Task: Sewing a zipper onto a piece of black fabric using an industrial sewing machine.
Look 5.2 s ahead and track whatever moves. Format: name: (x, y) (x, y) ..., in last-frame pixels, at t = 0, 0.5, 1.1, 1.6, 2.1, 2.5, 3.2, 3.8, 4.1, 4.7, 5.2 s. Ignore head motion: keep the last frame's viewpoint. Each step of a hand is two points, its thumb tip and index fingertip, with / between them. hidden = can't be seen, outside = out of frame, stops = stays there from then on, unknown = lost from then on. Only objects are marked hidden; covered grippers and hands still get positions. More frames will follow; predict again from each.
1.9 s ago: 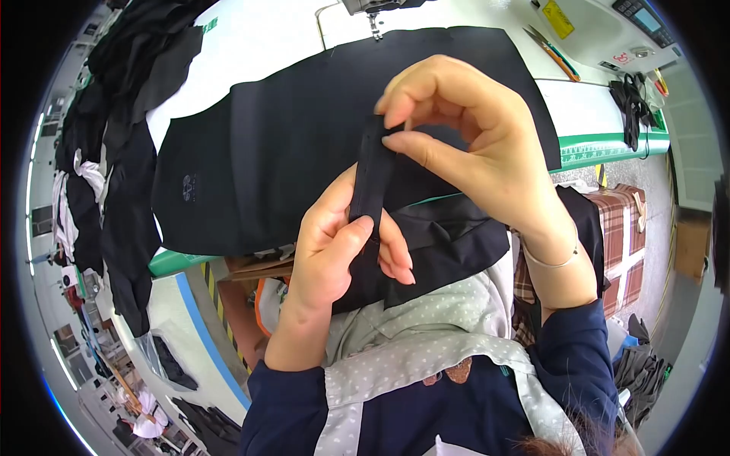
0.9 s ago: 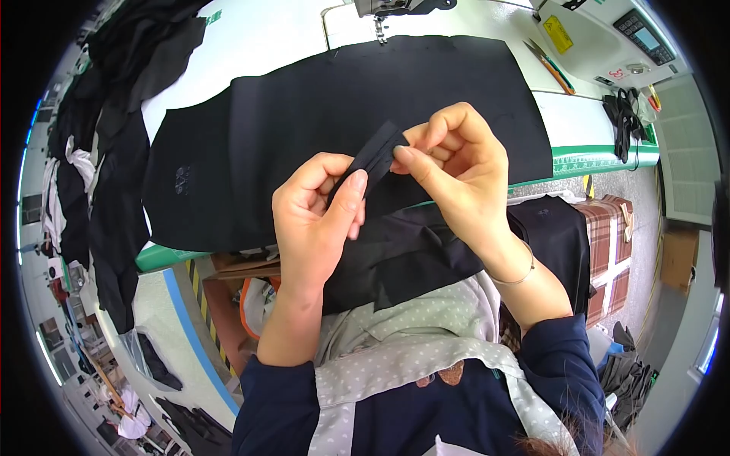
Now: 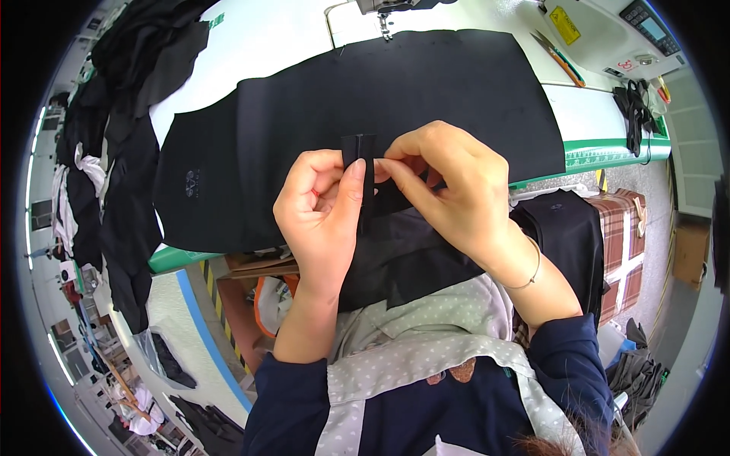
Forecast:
black zipper: (365, 182) (366, 184) (366, 185) (354, 185) (376, 183) (332, 176) (336, 138) (367, 134) (385, 136) (356, 153) (369, 159)
left hand: (359, 163)/(351, 164) (360, 164)/(354, 157) (359, 173)/(351, 170) (341, 160)/(344, 161) (367, 169)/(368, 167) (280, 130)/(288, 122) (250, 154)/(259, 146) (311, 166)/(301, 134) (319, 166)/(325, 153) (361, 129)/(343, 146) (340, 125)/(344, 140)
right hand: (392, 166)/(393, 155) (384, 163)/(388, 157) (385, 165)/(381, 161) (445, 191)/(464, 199) (392, 167)/(396, 157) (368, 202)/(366, 164) (420, 121)/(411, 125) (428, 115)/(412, 112) (446, 125)/(423, 121) (395, 108)/(371, 100) (377, 120)/(376, 122)

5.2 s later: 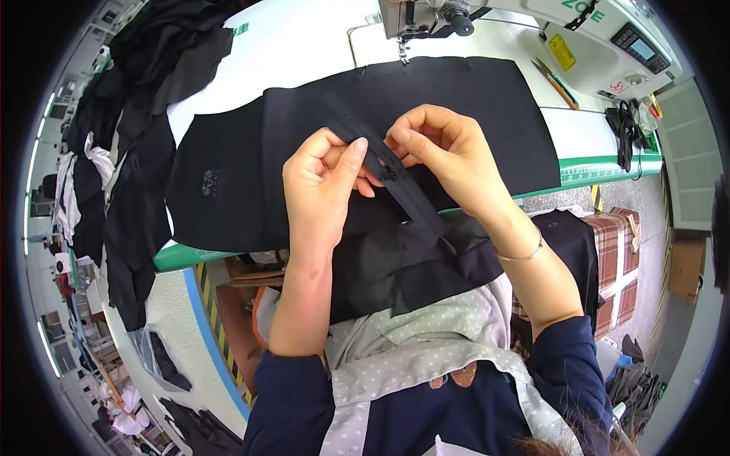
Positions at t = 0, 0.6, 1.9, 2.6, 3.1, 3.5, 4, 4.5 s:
black zipper: (386, 171) (378, 160) (373, 164) (386, 166) (359, 163) (360, 160) (370, 176) (388, 197)
left hand: (362, 138)/(364, 152) (359, 155)/(352, 147) (352, 159)/(345, 160) (380, 168)/(374, 159) (329, 160)/(325, 165) (329, 154)/(323, 150) (354, 174)/(341, 170) (369, 174)/(369, 165)
right hand: (394, 136)/(392, 138) (401, 149)/(404, 143) (487, 244)/(496, 238) (411, 167)/(411, 158) (563, 152)/(567, 154) (518, 202)/(525, 196) (419, 183)/(413, 169) (433, 144)/(440, 130)

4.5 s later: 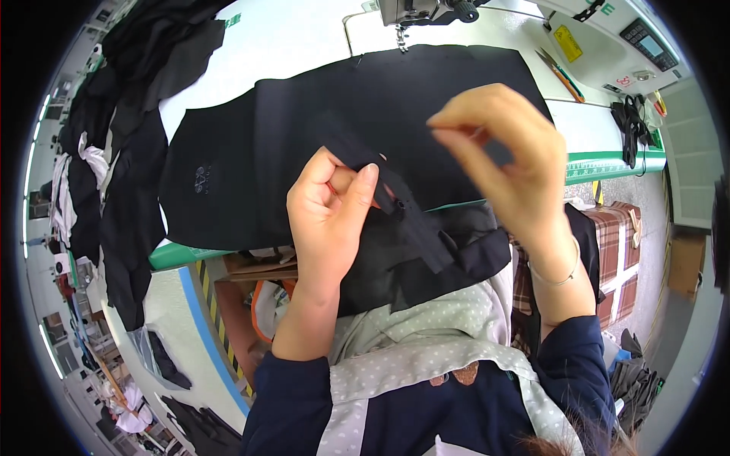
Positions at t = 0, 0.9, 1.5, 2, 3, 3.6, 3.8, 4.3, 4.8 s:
black zipper: (390, 192) (386, 196) (392, 200) (396, 201) (359, 174) (355, 161) (354, 160) (349, 154) (331, 174)
left hand: (370, 166)/(369, 157) (364, 175)/(368, 153) (380, 178)/(377, 149) (384, 180)/(382, 153) (308, 150)/(313, 140) (388, 182)/(385, 171) (387, 185)/(384, 173) (377, 173)/(374, 172) (299, 152)/(283, 125)
right hand: (438, 136)/(446, 122) (451, 108)/(446, 102) (409, 154)/(418, 149) (399, 162)/(392, 149) (431, 210)/(431, 165) (414, 178)/(416, 170) (407, 178)/(406, 172) (418, 180)/(423, 159) (422, 178)/(418, 158)

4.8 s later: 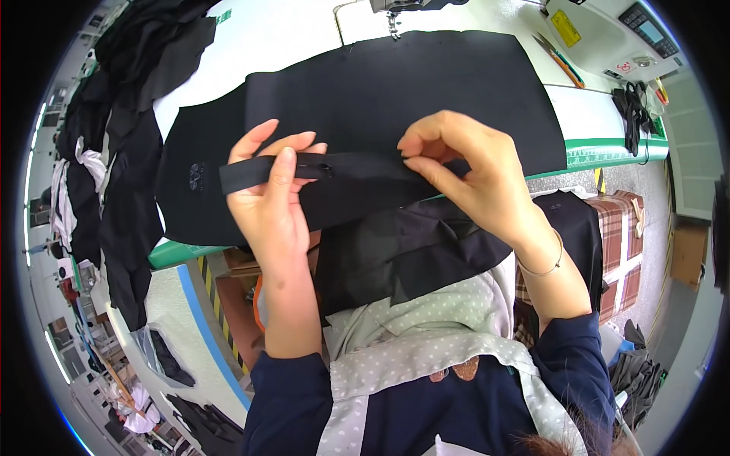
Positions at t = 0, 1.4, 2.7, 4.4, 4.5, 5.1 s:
black zipper: (319, 168) (263, 50) (359, 87) (352, 117) (356, 127) (356, 124)
black fabric panel with logo: (363, 125) (366, 130) (390, 140) (409, 127) stops
left hand: (286, 148)/(269, 120) (251, 62)/(248, 53) (370, 91)/(357, 88) (380, 128)/(377, 118) (383, 138)/(381, 127) (379, 142)/(373, 130)
right hand: (414, 168)/(408, 147) (443, 99)/(442, 87) (485, 143)/(481, 85) (436, 76)/(436, 68) (432, 75)/(432, 68) (431, 55)/(438, 51)

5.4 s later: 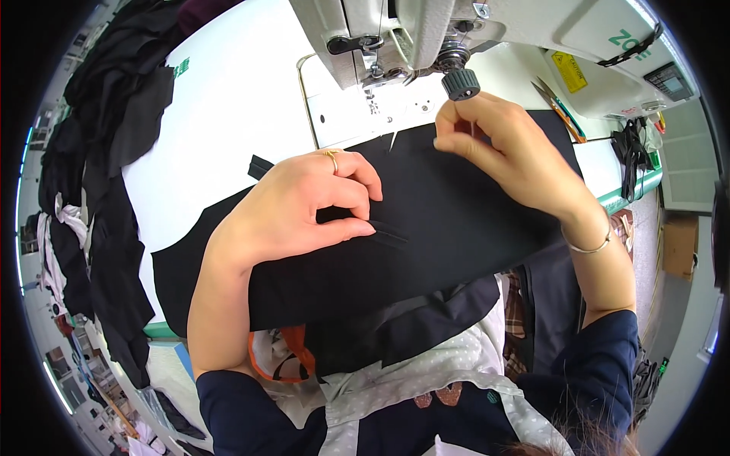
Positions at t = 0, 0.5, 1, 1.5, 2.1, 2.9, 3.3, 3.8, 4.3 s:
black zipper: (332, 212) (333, 164) (331, 162) (334, 164) (325, 171) (336, 178) (338, 167) (304, 183) (307, 178)
left hand: (357, 230)/(350, 221) (356, 152)/(340, 158) (356, 150)/(340, 154) (356, 153)/(339, 153) (313, 93)/(343, 141) (348, 163)/(339, 156) (346, 149)/(337, 147) (388, 244)/(390, 170) (412, 242)/(385, 158)
right hand: (446, 155)/(455, 148) (432, 148)/(434, 142) (421, 146)/(427, 137) (422, 171)/(412, 156) (427, 164)/(414, 153) (438, 136)/(459, 141) (425, 148)/(430, 143) (423, 166)/(408, 153) (423, 164)/(409, 154)

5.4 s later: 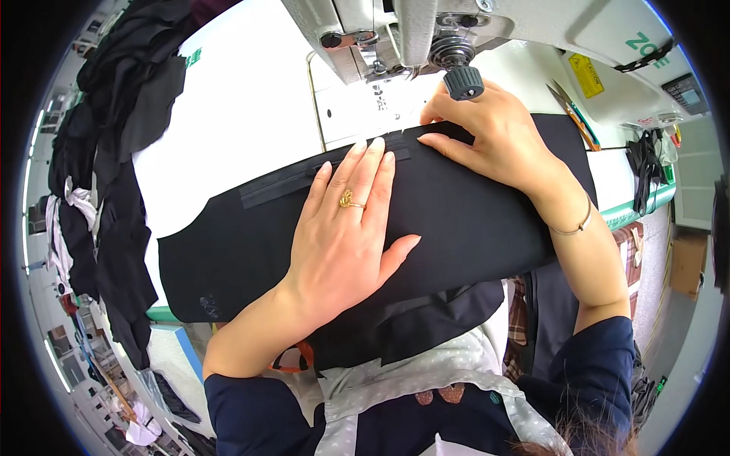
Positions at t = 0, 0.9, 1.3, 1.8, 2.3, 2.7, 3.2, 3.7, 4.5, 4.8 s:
black zipper: (319, 169) (313, 146) (311, 132) (312, 129) (312, 128) (314, 132) hidden hidden (309, 126) (271, 140)
black fabric panel with logo: (399, 214) (396, 198) (394, 187) (393, 186) (390, 186) (392, 192) (391, 191) (389, 190) (390, 187) (384, 199)
left hand: (403, 233)/(389, 156) (395, 208)/(386, 134) (393, 192)/(382, 118) (394, 191)/(381, 113) (393, 191)/(379, 114) (396, 197)/(380, 119) unknown
right hand: (433, 139)/(438, 122) (428, 110)/(443, 98) (430, 93)/(441, 86) (426, 92)/(438, 83) (427, 93)/(436, 86) (431, 115)/(431, 96) (429, 109)/(428, 96) (435, 106)/(434, 97) (434, 103)/(433, 92) (427, 152)/(418, 126)

